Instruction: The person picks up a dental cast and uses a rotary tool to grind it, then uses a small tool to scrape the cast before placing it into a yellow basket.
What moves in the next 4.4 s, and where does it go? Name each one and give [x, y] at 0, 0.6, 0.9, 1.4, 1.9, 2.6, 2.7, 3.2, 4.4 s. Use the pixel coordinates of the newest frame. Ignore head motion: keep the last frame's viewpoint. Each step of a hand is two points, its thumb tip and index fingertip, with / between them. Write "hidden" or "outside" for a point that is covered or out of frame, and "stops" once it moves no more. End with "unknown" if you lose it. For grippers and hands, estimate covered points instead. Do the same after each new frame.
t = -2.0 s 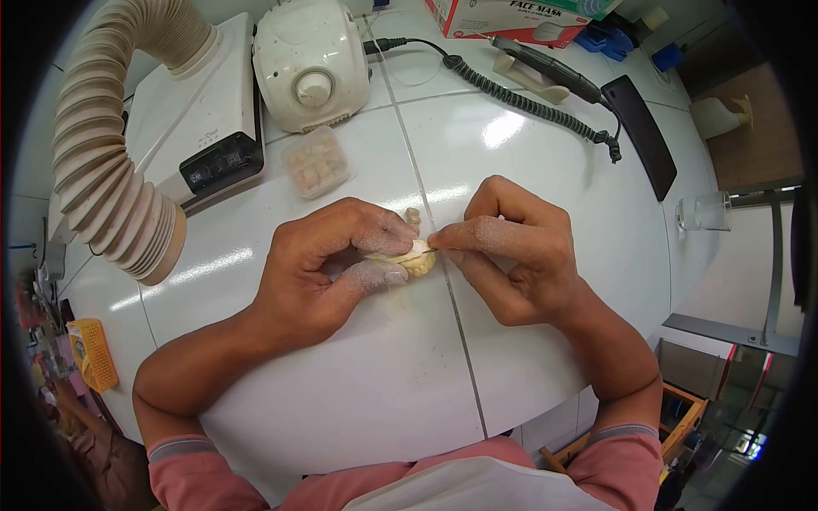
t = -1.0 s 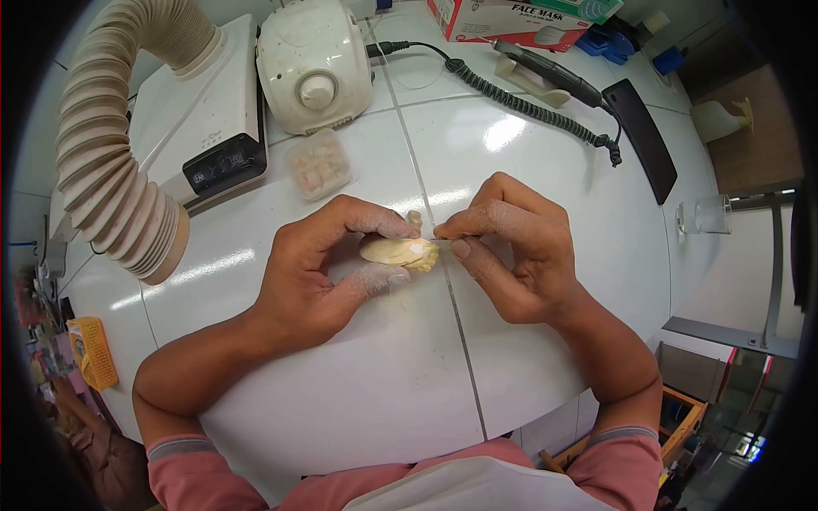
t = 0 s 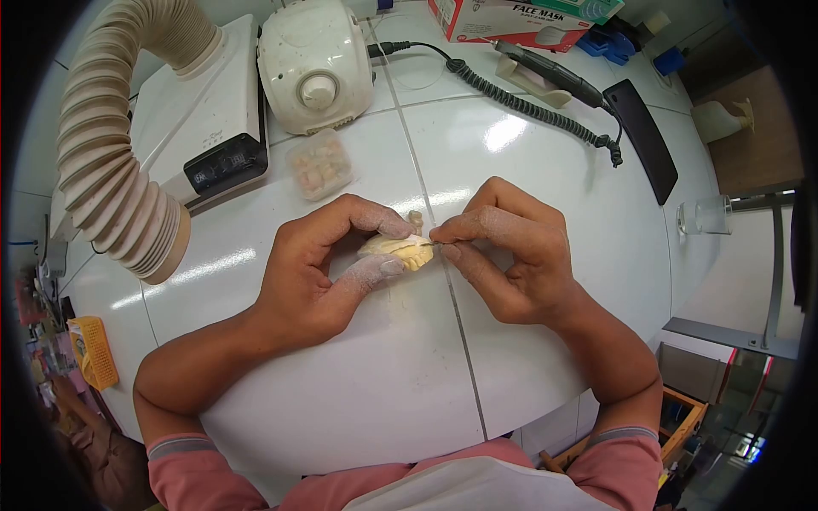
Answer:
left hand: [387, 268]/[400, 233] [385, 270]/[402, 242] [391, 272]/[405, 243] [391, 275]/[405, 245] [396, 277]/[406, 252] [396, 271]/[392, 235] [396, 272]/[392, 234] [398, 277]/[392, 238] [399, 284]/[391, 242]
right hand: [457, 246]/[443, 235] [454, 251]/[439, 237] [454, 252]/[435, 239] [458, 252]/[437, 240] [454, 249]/[439, 240] [454, 249]/[445, 230] [453, 251]/[447, 233] [448, 256]/[451, 248] [448, 257]/[453, 251]

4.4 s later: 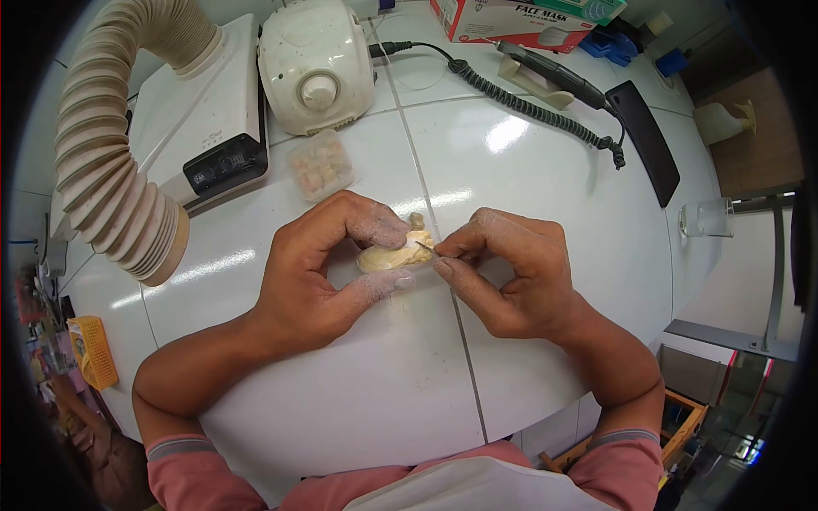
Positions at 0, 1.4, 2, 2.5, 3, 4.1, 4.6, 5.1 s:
small thin metal scraping tool: [428, 248] [433, 245] [442, 235] [435, 245] stops

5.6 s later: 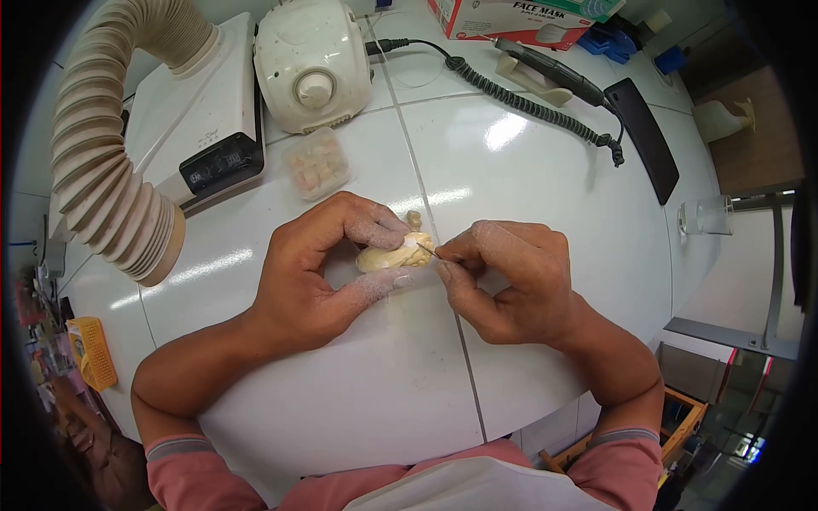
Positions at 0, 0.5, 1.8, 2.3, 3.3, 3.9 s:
yellow plaster dental cast: [396, 254] [396, 252] [397, 253] [390, 259] [318, 344] [84, 419]
small thin metal scraping tool: [429, 252] [431, 246] [431, 245] [435, 252] [477, 188] [464, 192]
left hand: [395, 283]/[389, 246] [397, 283]/[390, 246] [398, 282]/[389, 246] [392, 283]/[386, 245] [318, 361]/[326, 307] [85, 427]/[78, 417]
right hand: [451, 263]/[459, 260] [452, 261]/[460, 258] [449, 262]/[457, 259] [449, 262]/[453, 262] [486, 198]/[486, 204] [474, 201]/[475, 211]

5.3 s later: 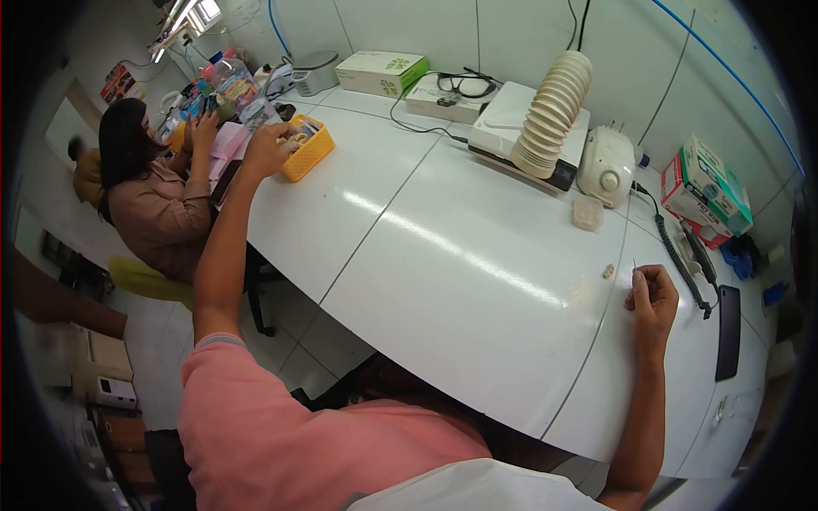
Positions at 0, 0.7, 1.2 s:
small thin metal scraping tool: [635, 267] [636, 265] [655, 263]
left hand: [291, 144]/[293, 132] [288, 142]/[297, 130] [603, 273]/[614, 257]
right hand: [637, 272]/[635, 279] [639, 276]/[635, 280] [655, 272]/[651, 277]

